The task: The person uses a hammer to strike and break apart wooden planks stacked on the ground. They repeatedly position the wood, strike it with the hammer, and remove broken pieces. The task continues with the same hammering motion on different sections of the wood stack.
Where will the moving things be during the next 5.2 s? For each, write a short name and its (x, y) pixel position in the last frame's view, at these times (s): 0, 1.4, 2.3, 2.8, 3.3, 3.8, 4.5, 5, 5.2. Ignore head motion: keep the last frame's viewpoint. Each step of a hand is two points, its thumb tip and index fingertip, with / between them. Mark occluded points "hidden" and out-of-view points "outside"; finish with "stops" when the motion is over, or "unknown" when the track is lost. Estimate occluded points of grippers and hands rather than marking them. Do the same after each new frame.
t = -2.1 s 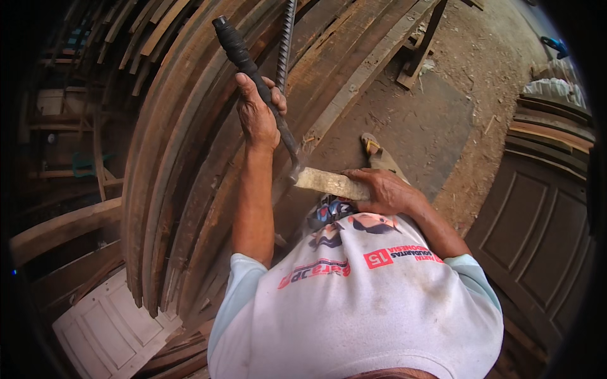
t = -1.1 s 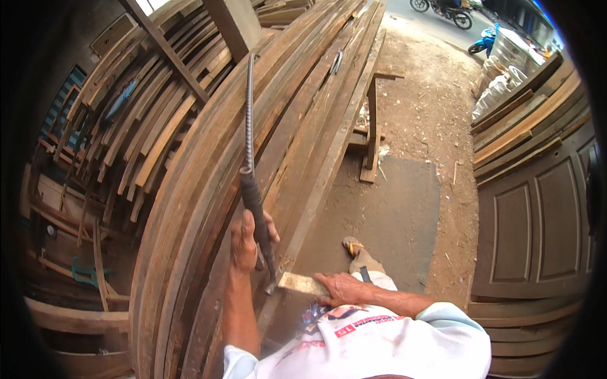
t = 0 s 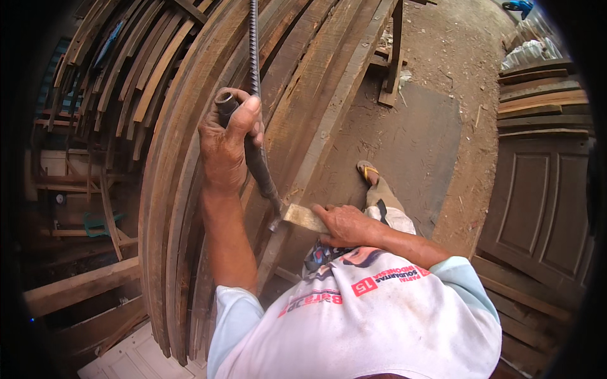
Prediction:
claw hammer with black wrapped handle: (256, 163) (191, 253) (240, 284) (267, 287) (269, 249) (302, 224) (262, 269) (238, 261) (234, 262)
small pale wooden block: (307, 219) (318, 212) (307, 208) (302, 116) (289, 89) (289, 89) (289, 82) (294, 79) (298, 78)
left hand: (255, 92)/(254, 101) (206, 248)/(212, 238) (205, 323)/(220, 321) (255, 306)/(269, 305) (263, 281)/(285, 278) (244, 255)/(263, 242) (235, 339)/(239, 326) (241, 312)/(245, 306) (242, 309)/(250, 292)
right hand: (322, 235)/(317, 207) (331, 226)/(334, 205) (333, 221)/(324, 197) (300, 131)/(314, 112) (292, 98)/(298, 74) (356, 195)/(349, 180) (302, 100)/(292, 78) (297, 93)/(306, 76) (306, 95)/(314, 75)

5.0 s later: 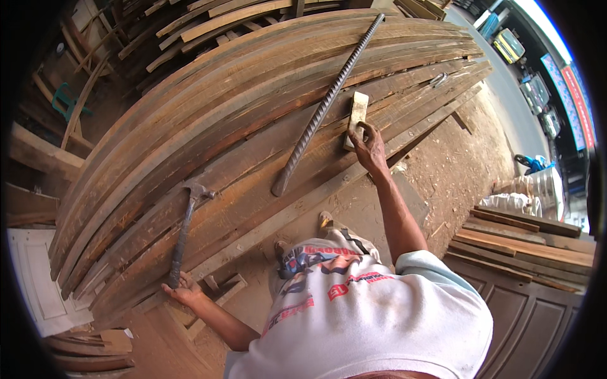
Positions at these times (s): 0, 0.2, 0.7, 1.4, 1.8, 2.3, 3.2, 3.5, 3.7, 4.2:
ribbed steel crowbar: (327, 99) (327, 99) (338, 88) (355, 80) (359, 88) (405, 122) (431, 190) (438, 146) (430, 141) hidden
left hand: (159, 284)/(164, 279) (167, 282)/(180, 269) (291, 170)/(270, 152) (346, 170)/(336, 173) (348, 199)/(337, 198) (331, 243)/(324, 240) (379, 228)/(374, 225) (406, 163)/(403, 156) (402, 136)/(397, 132) (398, 131)/(389, 134)
right hand: (350, 132)/(361, 124) (355, 139)/(368, 128) (356, 141)/(367, 129) (372, 83)/(358, 89) (360, 75)/(351, 85) (442, 108)/(418, 109) (460, 154)/(455, 169) (435, 146)/(431, 152) (432, 134)/(426, 137) (414, 117)/(411, 120)

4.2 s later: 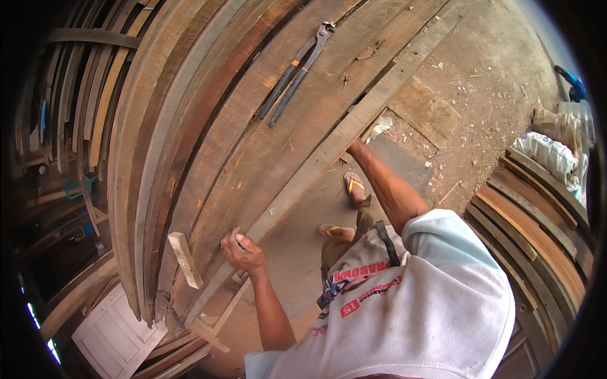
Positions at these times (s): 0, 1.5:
left hand: (239, 235)/(238, 230) (165, 242)/(161, 251)
right hand: (323, 114)/(332, 105) (234, 55)/(247, 20)

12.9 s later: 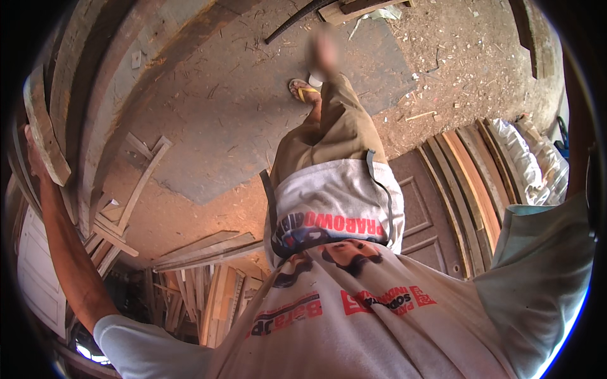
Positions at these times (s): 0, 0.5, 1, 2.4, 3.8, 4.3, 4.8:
small pale wooden block: (46, 128) (46, 128) (46, 128) (46, 128) (46, 128) (44, 135) (31, 184)
left hand: (32, 132)/(37, 126) (32, 130)/(37, 131) (33, 123)/(34, 138) (39, 131)/(44, 137) (28, 149)/(34, 143) (62, 108)/(37, 124) (43, 188)/(39, 190)

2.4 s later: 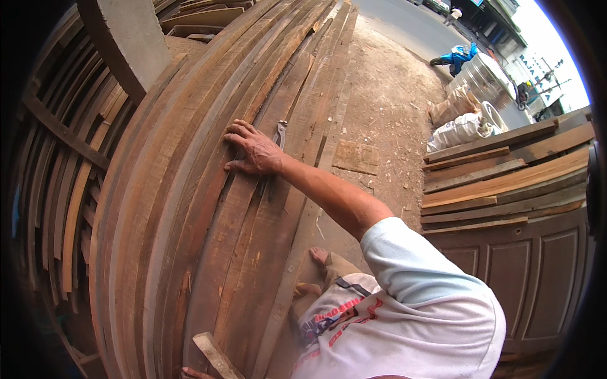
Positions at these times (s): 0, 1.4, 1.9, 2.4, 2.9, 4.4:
small pale wooden block: (218, 358) (218, 358) (214, 357) (222, 372) stops
long narrow weathered plank: (299, 246) (299, 246) (299, 246) (299, 246) (268, 290) (238, 284)
left hand: (186, 365)/(184, 372) (195, 366)/(186, 370) (221, 344)/(201, 353) outside outside/(246, 372) outside
right hand: (229, 169)/(227, 136) (228, 157)/(223, 132) (224, 146)/(219, 123) (230, 141)/(224, 121) (233, 138)/(227, 118) (277, 277)/(242, 236)

